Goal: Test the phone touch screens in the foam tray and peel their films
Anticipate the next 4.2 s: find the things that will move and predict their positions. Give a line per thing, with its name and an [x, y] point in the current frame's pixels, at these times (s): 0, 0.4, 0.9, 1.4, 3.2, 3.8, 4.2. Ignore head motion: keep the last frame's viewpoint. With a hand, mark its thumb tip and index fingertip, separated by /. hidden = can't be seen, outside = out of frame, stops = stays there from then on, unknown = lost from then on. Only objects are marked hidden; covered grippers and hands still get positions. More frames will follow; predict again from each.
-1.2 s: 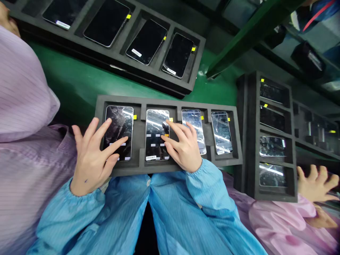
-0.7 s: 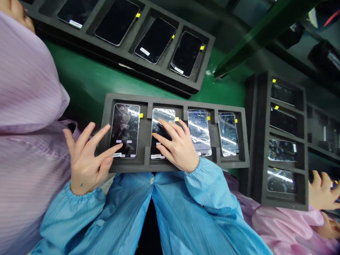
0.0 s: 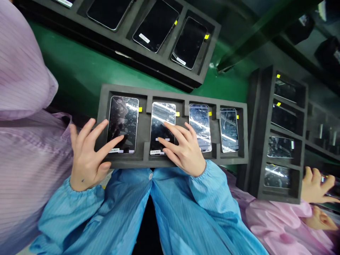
left hand: [109, 163]/[123, 136] [110, 171]/[127, 143] [100, 179]/[117, 148] [118, 181]/[129, 152] unknown
right hand: [164, 147]/[160, 140] [175, 147]/[169, 142] [179, 159]/[172, 156] [168, 159]/[162, 155] [168, 157]/[162, 155] [155, 161]/[154, 146] [180, 135]/[179, 123]

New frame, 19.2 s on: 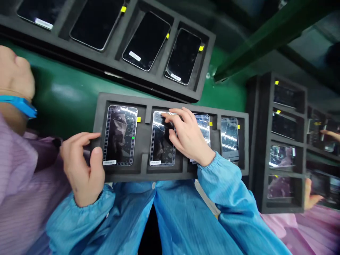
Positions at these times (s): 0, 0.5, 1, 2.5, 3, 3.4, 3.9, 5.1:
left hand: [101, 148]/[98, 133] [101, 148]/[101, 135] [102, 149]/[103, 135] [91, 148]/[81, 129] [93, 156]/[98, 137] [110, 151]/[111, 134] [111, 148]/[116, 134] [143, 125]/[143, 108]
right hand: [172, 130]/[161, 120] [174, 129]/[163, 121] [189, 128]/[179, 124] [150, 131]/[151, 129] [135, 119]/[139, 125] [135, 117]/[138, 121] [194, 126]/[188, 119] [186, 126]/[173, 121]

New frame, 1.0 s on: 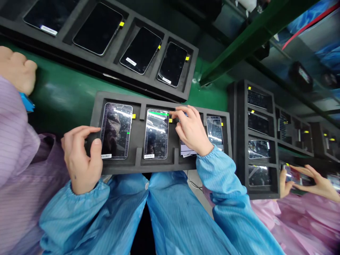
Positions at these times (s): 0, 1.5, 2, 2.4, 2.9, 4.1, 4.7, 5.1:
left hand: [100, 141]/[99, 129] [88, 141]/[79, 124] [90, 148]/[95, 131] [106, 143]/[107, 129] [108, 141]/[112, 130] [138, 120]/[138, 106] [118, 118]/[116, 106] [118, 118]/[115, 105]
right hand: [179, 123]/[170, 120] [144, 126]/[145, 124] [131, 115]/[134, 121] [131, 113]/[133, 118] [182, 119]/[177, 114] [176, 121]/[165, 117] stops

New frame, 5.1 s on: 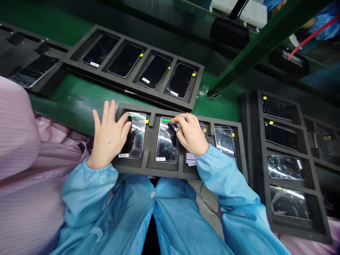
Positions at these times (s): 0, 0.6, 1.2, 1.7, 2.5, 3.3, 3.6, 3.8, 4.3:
left hand: [130, 124]/[129, 114] [148, 129]/[148, 119] [143, 125]/[145, 115] [144, 129]/[145, 119] [142, 140]/[143, 128] [140, 144]/[143, 129] [141, 142]/[144, 130] [139, 152]/[142, 138] [132, 170]/[139, 155]
right hand: [182, 130]/[171, 125] [183, 131]/[172, 126] [171, 127]/[162, 123] [170, 129]/[162, 126] [169, 140]/[162, 137] [170, 145]/[161, 140] [166, 140]/[159, 136] [166, 150]/[159, 146] [167, 169]/[160, 168]

